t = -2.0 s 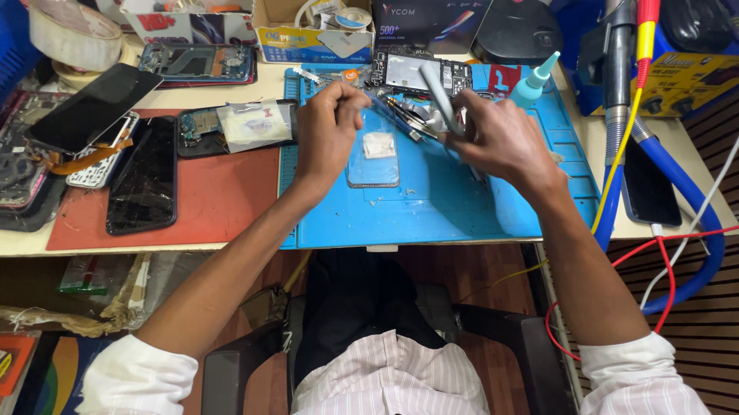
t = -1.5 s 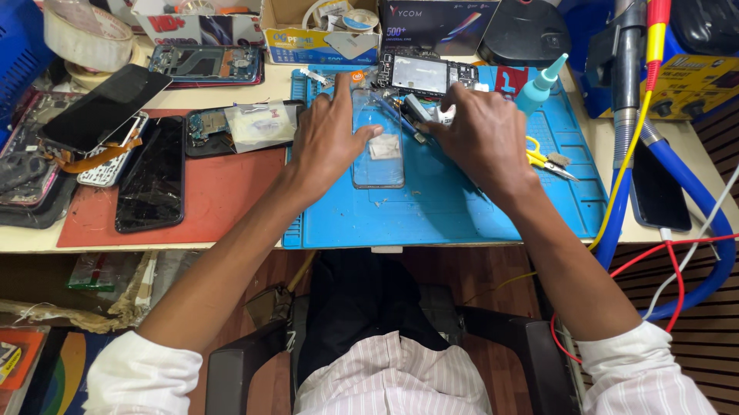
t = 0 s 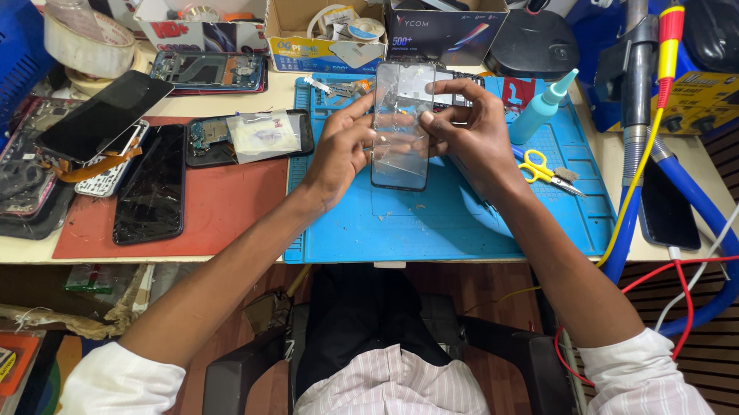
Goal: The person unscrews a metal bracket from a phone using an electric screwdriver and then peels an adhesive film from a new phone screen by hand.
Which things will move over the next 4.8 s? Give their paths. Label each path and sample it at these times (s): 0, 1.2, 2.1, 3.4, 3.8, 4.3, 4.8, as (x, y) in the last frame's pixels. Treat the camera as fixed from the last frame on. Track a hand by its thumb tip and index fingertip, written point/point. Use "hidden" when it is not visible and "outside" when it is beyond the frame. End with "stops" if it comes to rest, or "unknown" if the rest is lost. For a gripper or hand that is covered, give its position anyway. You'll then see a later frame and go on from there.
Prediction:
clear phone screen glass with black border: (402, 127) (418, 112) (388, 137) (386, 132) (379, 138) (372, 153) (378, 150)
left hand: (379, 124)/(395, 89) (386, 119)/(402, 115) (371, 104)/(375, 127) (375, 108)/(388, 100) (377, 103)/(387, 111) (368, 96)/(371, 124) (368, 110)/(386, 98)
right hand: (422, 115)/(427, 91) (441, 100)/(439, 84) (398, 138)/(405, 124) (404, 130)/(405, 111) (397, 136)/(398, 116) (391, 149)/(387, 124) (397, 143)/(398, 115)

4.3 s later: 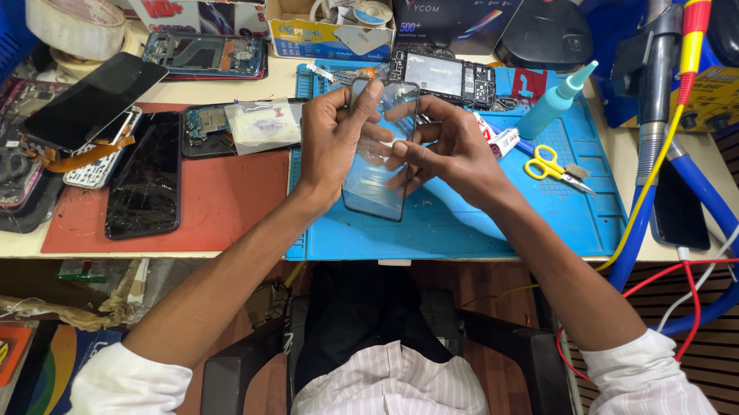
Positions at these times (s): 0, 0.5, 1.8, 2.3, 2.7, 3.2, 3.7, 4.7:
clear phone screen glass with black border: (380, 150) (385, 147) (380, 143) (378, 143) (380, 143) (384, 139) (387, 137) (392, 123)
left hand: (374, 87)/(376, 117) (375, 103)/(393, 89) (373, 93)/(377, 108) (369, 94)/(377, 108) (368, 100)/(387, 93) (367, 92)/(379, 104) (367, 94)/(376, 108) (365, 85)/(374, 108)
right hand: (398, 144)/(393, 118) (404, 138)/(405, 108) (397, 141)/(400, 112) (396, 142)/(398, 114) (398, 139)/(403, 111) (398, 138)/(406, 108) (398, 137)/(406, 109) (406, 128)/(419, 97)

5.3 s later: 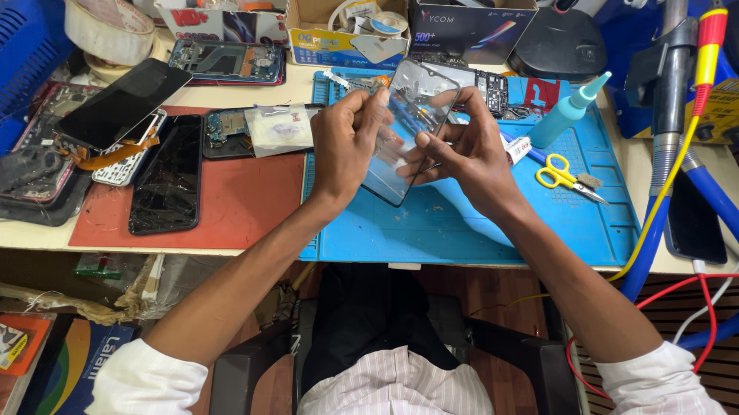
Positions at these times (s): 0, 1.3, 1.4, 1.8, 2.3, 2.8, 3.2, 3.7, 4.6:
clear phone screen glass with black border: (409, 131) (407, 136) (406, 138) (410, 134) (399, 143) (402, 143) (401, 144) (397, 150) (398, 149)
left hand: (385, 93)/(385, 123) (386, 98)/(398, 107) (387, 97)/(397, 112) (386, 94)/(402, 99) (381, 88)/(388, 119) (384, 95)/(392, 108) (382, 94)/(395, 105) (383, 90)/(389, 112) (370, 89)/(388, 102)
right hand: (420, 137)/(435, 108) (421, 138)/(434, 111) (420, 140)/(433, 113) (422, 139)/(434, 113) (415, 149)/(425, 119) (418, 145)/(427, 116) (418, 145)/(428, 115) (415, 149)/(424, 120) (414, 150)/(423, 122)

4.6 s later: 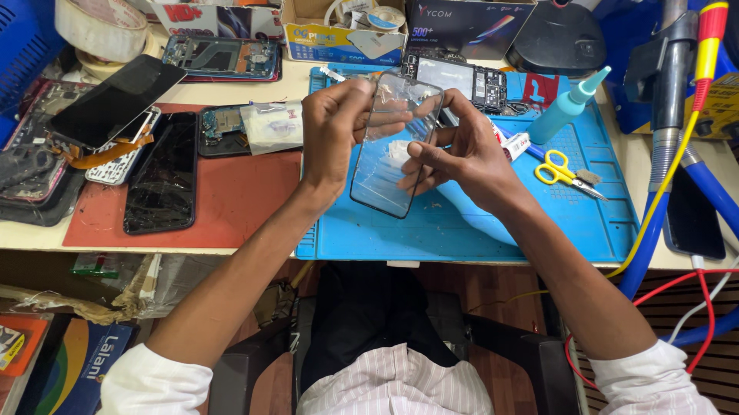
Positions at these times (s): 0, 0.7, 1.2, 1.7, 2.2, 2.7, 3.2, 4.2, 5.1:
left hand: (367, 84)/(386, 98) (370, 81)/(389, 94) (378, 84)/(384, 104) (386, 100)/(393, 96) (391, 99)/(390, 101) (386, 98)/(389, 103) (382, 98)/(392, 93) (381, 90)/(386, 106) (380, 89)/(390, 87)

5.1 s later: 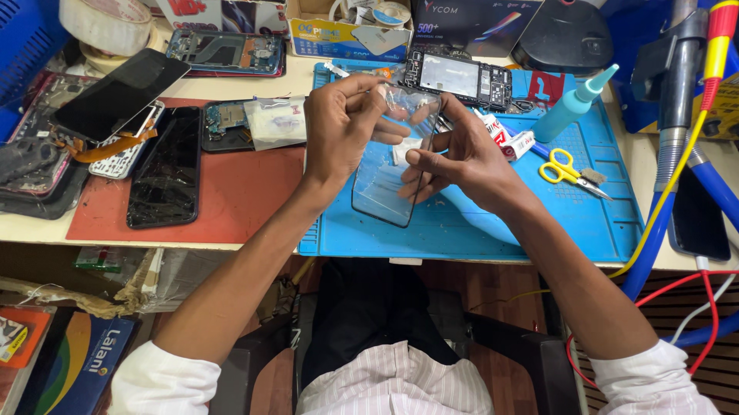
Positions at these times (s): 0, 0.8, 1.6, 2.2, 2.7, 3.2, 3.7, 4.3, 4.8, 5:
clear phone screen glass with black border: (396, 156) (396, 157) (395, 159) (401, 162) (401, 158) (406, 159) (405, 159) (407, 151) stops
left hand: (383, 86)/(393, 84) (378, 85)/(391, 95) (375, 84)/(383, 100) (381, 86)/(389, 100) (398, 102)/(398, 98) (372, 78)/(381, 79) (354, 63)/(363, 101) (367, 83)/(369, 87) (352, 70)/(373, 82) (401, 114)/(402, 86)
right hand: (409, 153)/(415, 117) (408, 154)/(413, 119) (406, 157)/(411, 126) (412, 156)/(415, 125) (413, 157)/(415, 124) (415, 155)/(418, 123) (417, 155)/(415, 126) (419, 147)/(418, 120) (421, 144)/(420, 117) (423, 139)/(422, 115)

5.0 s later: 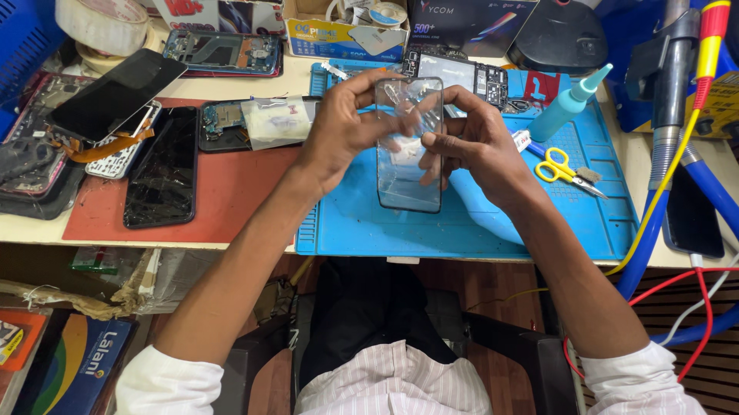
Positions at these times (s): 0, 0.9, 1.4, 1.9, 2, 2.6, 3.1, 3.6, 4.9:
left hand: (401, 113)/(403, 85) (402, 98)/(399, 106) (398, 99)/(398, 104) (401, 114)/(404, 105) (399, 104)/(398, 105) (392, 92)/(400, 101) (390, 84)/(395, 103) (391, 90)/(391, 111) (383, 88)/(399, 84)
right hand: (423, 138)/(423, 114) (419, 142)/(418, 116) (417, 143)/(420, 115) (417, 143)/(424, 115) (415, 146)/(419, 116) (417, 144)/(426, 112) (414, 146)/(424, 116) (413, 150)/(419, 116) (418, 146)/(425, 113)

